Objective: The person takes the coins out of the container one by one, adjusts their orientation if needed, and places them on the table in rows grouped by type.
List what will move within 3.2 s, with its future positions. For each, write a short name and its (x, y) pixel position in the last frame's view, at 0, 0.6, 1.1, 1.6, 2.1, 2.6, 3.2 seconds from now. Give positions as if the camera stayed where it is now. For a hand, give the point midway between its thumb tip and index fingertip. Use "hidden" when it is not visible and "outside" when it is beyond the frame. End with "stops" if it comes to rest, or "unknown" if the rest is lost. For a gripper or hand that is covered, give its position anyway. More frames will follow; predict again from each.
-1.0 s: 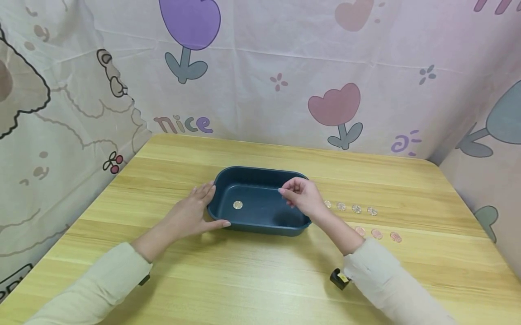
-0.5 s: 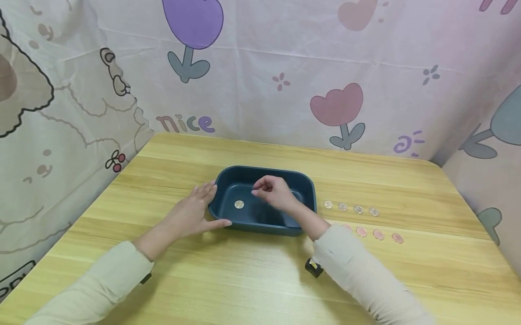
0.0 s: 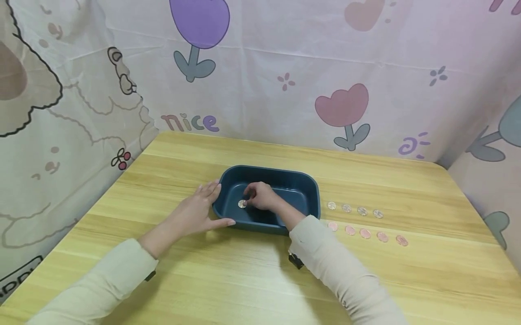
silver coin: (243, 204) (244, 205) (250, 207) (262, 200) (284, 201) (317, 201) (366, 204)
right hand: (238, 201) (237, 206) (245, 207) (258, 200) (282, 201) (317, 202) (364, 204)

